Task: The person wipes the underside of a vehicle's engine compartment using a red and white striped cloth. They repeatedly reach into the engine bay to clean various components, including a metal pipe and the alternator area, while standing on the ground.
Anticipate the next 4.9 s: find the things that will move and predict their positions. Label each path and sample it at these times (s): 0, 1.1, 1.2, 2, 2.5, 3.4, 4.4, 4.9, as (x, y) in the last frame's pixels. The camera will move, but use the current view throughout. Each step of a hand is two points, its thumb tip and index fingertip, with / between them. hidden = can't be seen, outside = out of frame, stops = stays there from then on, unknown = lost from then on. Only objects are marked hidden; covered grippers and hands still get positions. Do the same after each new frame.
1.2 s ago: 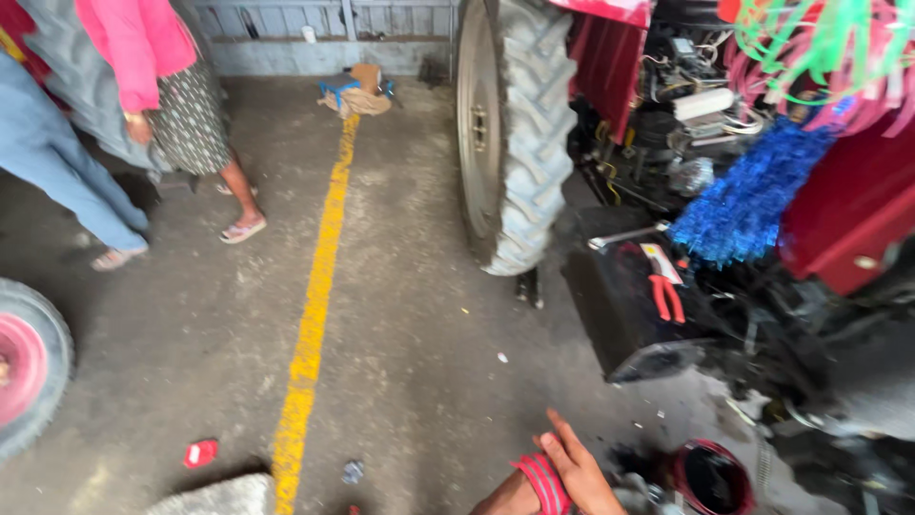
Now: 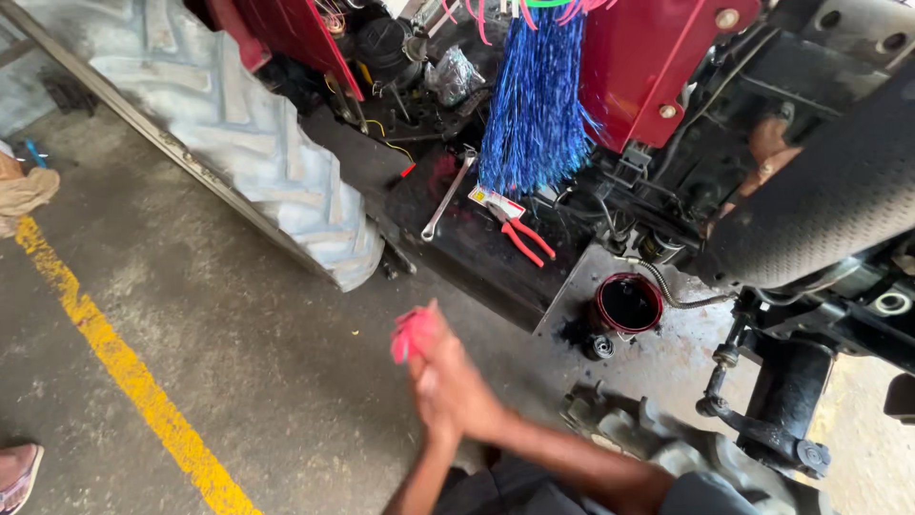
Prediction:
red and white striped cloth: (413, 333) (501, 252) (497, 254) (529, 411) (557, 421) (495, 269) (530, 321) (598, 388)
silver ring wrench: (449, 197) (529, 189) (530, 189) (581, 407) (622, 388) (509, 229) (556, 245) (556, 245)
left hand: (440, 355)/(432, 327) (520, 228)/(512, 210) (518, 227)/(510, 211) (542, 413)/(545, 407) (593, 414)/(583, 402) (514, 241)/(502, 246) (542, 289)/(554, 278) (624, 374)/(649, 360)
right hand: (428, 364)/(422, 309) (529, 450)/(543, 455) (524, 459)/(538, 477) (588, 463)/(580, 455) (623, 387)/(614, 377) (590, 387)/(581, 383) (585, 356)/(568, 341) (580, 407)/(597, 385)

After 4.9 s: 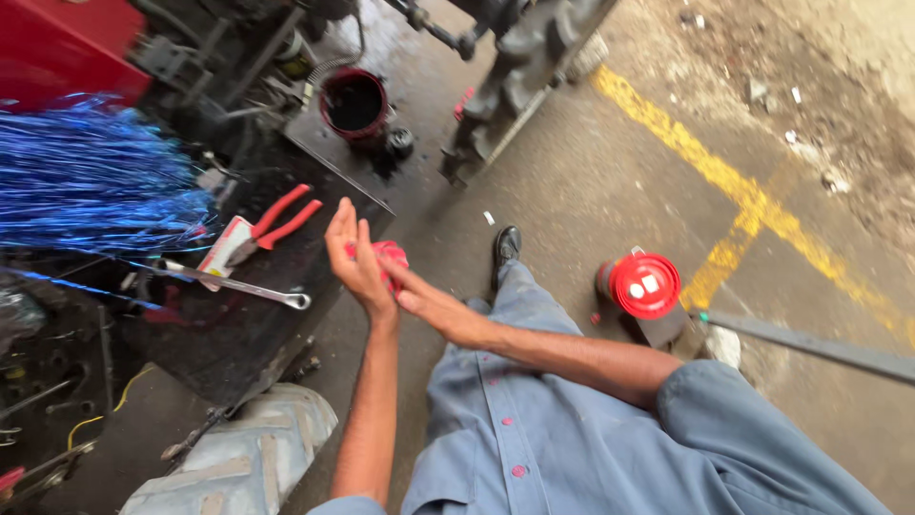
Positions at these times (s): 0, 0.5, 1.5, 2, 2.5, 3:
red and white striped cloth: (386, 263) (477, 203) (627, 140) (607, 185) (596, 185) (587, 185)
left hand: (367, 235)/(349, 207) (456, 183)/(432, 149) (645, 187)/(634, 158) (613, 192)/(618, 167) (547, 209)/(532, 198) (594, 196)/(591, 199)
right hand: (405, 289)/(385, 260) (534, 208)/(487, 201) (634, 130)/(616, 95) (618, 149)/(596, 131) (528, 277)/(515, 271) (574, 163)/(564, 167)

